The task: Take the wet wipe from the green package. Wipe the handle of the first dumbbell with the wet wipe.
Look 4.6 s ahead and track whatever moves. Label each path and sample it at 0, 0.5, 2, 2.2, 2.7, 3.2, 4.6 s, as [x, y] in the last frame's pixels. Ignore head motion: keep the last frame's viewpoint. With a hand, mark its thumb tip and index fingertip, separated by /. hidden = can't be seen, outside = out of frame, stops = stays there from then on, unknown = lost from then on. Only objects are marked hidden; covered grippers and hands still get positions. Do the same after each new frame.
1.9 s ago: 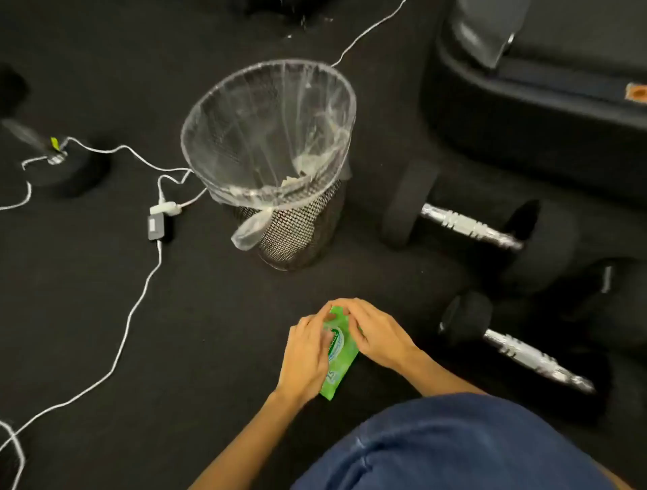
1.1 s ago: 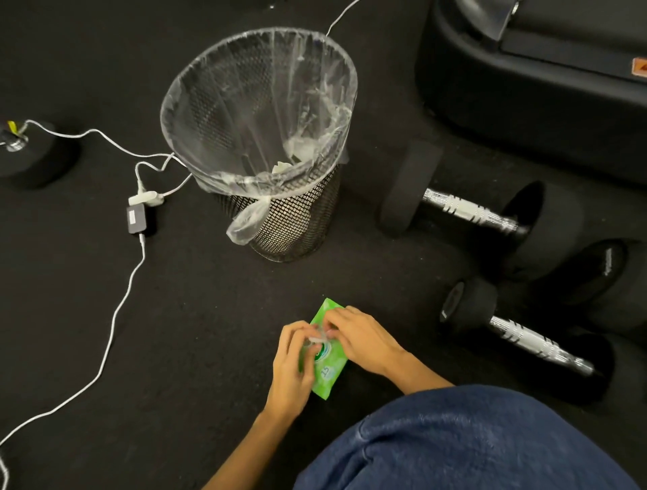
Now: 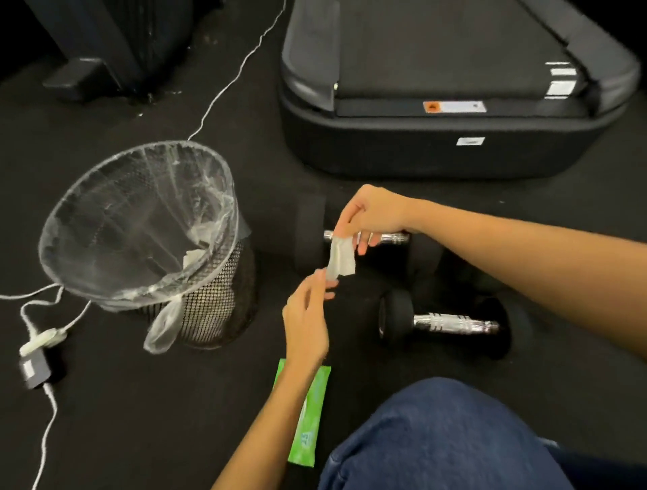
white wet wipe: [341, 257] [361, 257] [330, 232] [337, 231] [334, 235] [332, 234] [336, 237]
left hand: [320, 271]/[337, 270] [369, 252]/[363, 259] [328, 214]/[324, 193] [329, 211]/[325, 194] [324, 214]/[322, 193] stops
right hand: [337, 232]/[339, 239] [367, 251]/[367, 256] [339, 246]/[330, 214] [349, 247]/[339, 213] [346, 251]/[336, 216] [340, 245]/[332, 223] [343, 250]/[331, 233]

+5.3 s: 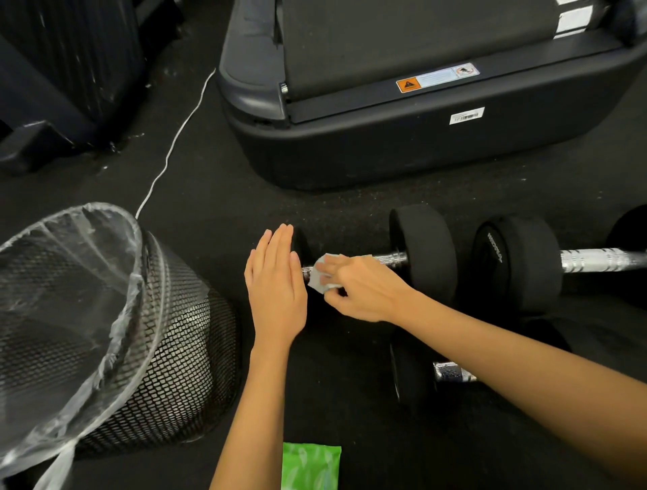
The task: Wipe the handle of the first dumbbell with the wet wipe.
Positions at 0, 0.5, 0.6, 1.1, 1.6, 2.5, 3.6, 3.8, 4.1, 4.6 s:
white wet wipe: [323, 274] [315, 276] [319, 278] [310, 270] [308, 263] [315, 268] [315, 280] stops
right hand: [325, 286]/[319, 271] [321, 286]/[312, 270] [322, 287]/[312, 270] [315, 282]/[313, 271] [311, 275]/[310, 257] [324, 289]/[317, 256] [324, 279]/[312, 254] [327, 280]/[312, 253] [324, 279]/[308, 255] [319, 277]/[312, 258]

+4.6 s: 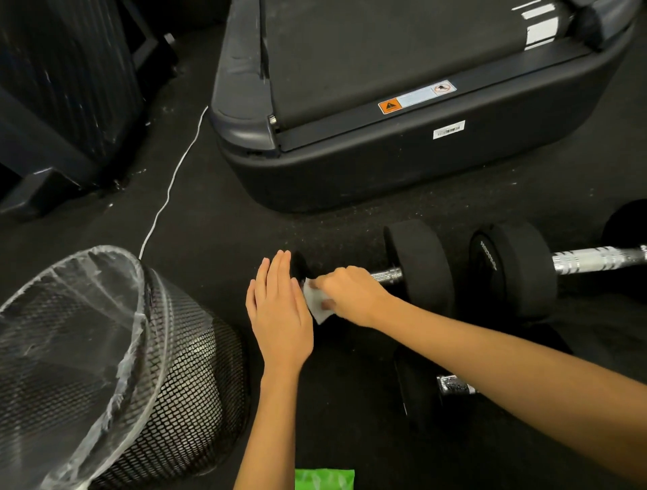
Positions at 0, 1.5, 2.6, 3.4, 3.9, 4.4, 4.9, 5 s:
white wet wipe: [316, 301] [328, 294] [378, 287] [391, 280] [391, 271] [380, 284] [384, 269] [388, 278]
left hand: [291, 280]/[284, 255] [291, 283]/[284, 255] [375, 286]/[380, 261] [384, 276]/[382, 272] [383, 267]/[377, 276] [358, 296]/[366, 262] [379, 268]/[373, 274] [379, 284]/[377, 264]
right hand: [318, 298]/[311, 280] [342, 294]/[331, 282] [407, 272]/[410, 222] stops

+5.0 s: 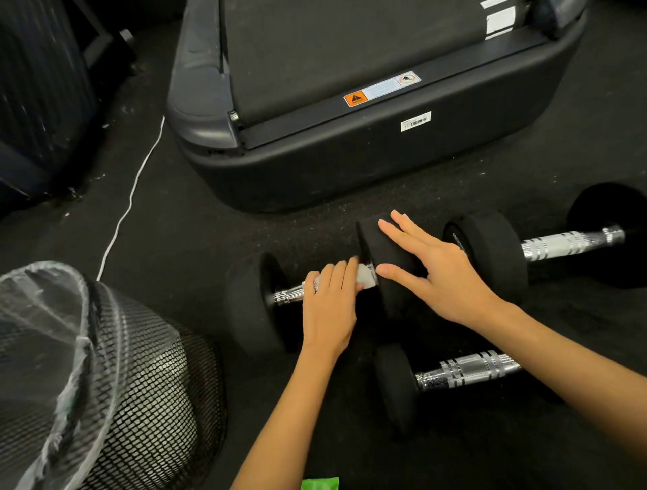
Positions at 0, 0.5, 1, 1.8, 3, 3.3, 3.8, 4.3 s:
left hand: [354, 283]/[352, 262] [350, 293]/[354, 258] [357, 299]/[361, 262] [350, 299]/[354, 259] [355, 290]/[359, 264] [350, 280]/[354, 275] [362, 290]/[362, 267] [364, 287]/[364, 261]

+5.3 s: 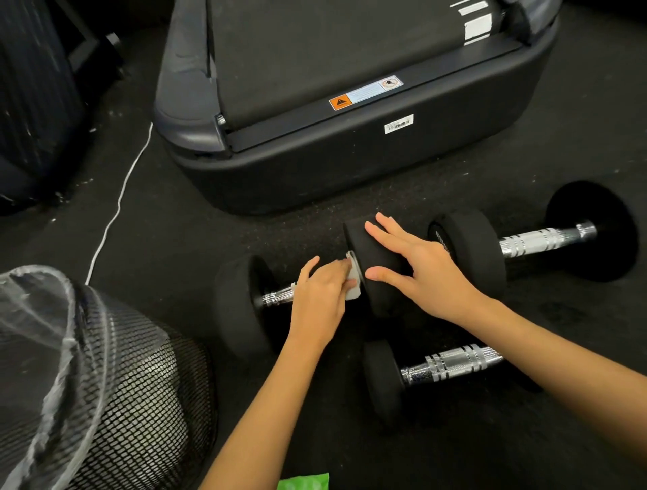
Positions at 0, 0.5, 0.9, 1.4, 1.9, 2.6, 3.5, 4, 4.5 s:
white wet wipe: [352, 277] [351, 274] [352, 272] [351, 267] [347, 274] [334, 274] [293, 288] [336, 272] [350, 270]
left hand: [349, 279]/[349, 263] [335, 292]/[343, 262] [340, 281]/[347, 265] [342, 275]/[351, 263] [356, 284]/[346, 251] [322, 297]/[328, 259] [307, 312]/[293, 279] [336, 290]/[338, 260] [344, 283]/[343, 262]

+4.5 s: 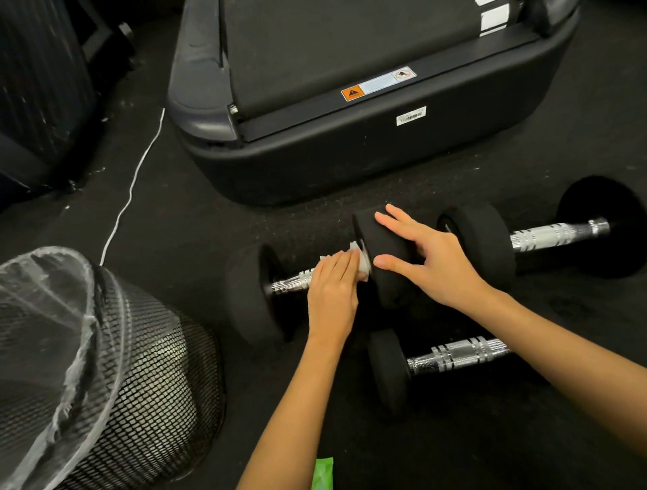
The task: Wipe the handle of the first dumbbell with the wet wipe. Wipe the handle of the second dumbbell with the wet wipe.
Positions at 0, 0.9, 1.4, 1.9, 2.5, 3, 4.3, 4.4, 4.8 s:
white wet wipe: [358, 261] [358, 260] [360, 261] [349, 263] [348, 295] [389, 315] [424, 362] [434, 357] [425, 352]
left hand: [352, 273]/[351, 253] [357, 275]/[357, 251] [357, 269]/[356, 250] [353, 271]/[357, 257] [346, 288]/[350, 274] [380, 304]/[393, 291] [409, 369]/[397, 328] stops
right hand: [377, 260]/[378, 211] [378, 260]/[378, 211] [377, 257]/[377, 209] [378, 258]/[377, 211] [374, 259]/[378, 214] [396, 316]/[377, 269] [439, 385]/[419, 352] [452, 377]/[432, 349] [436, 360]/[416, 338]

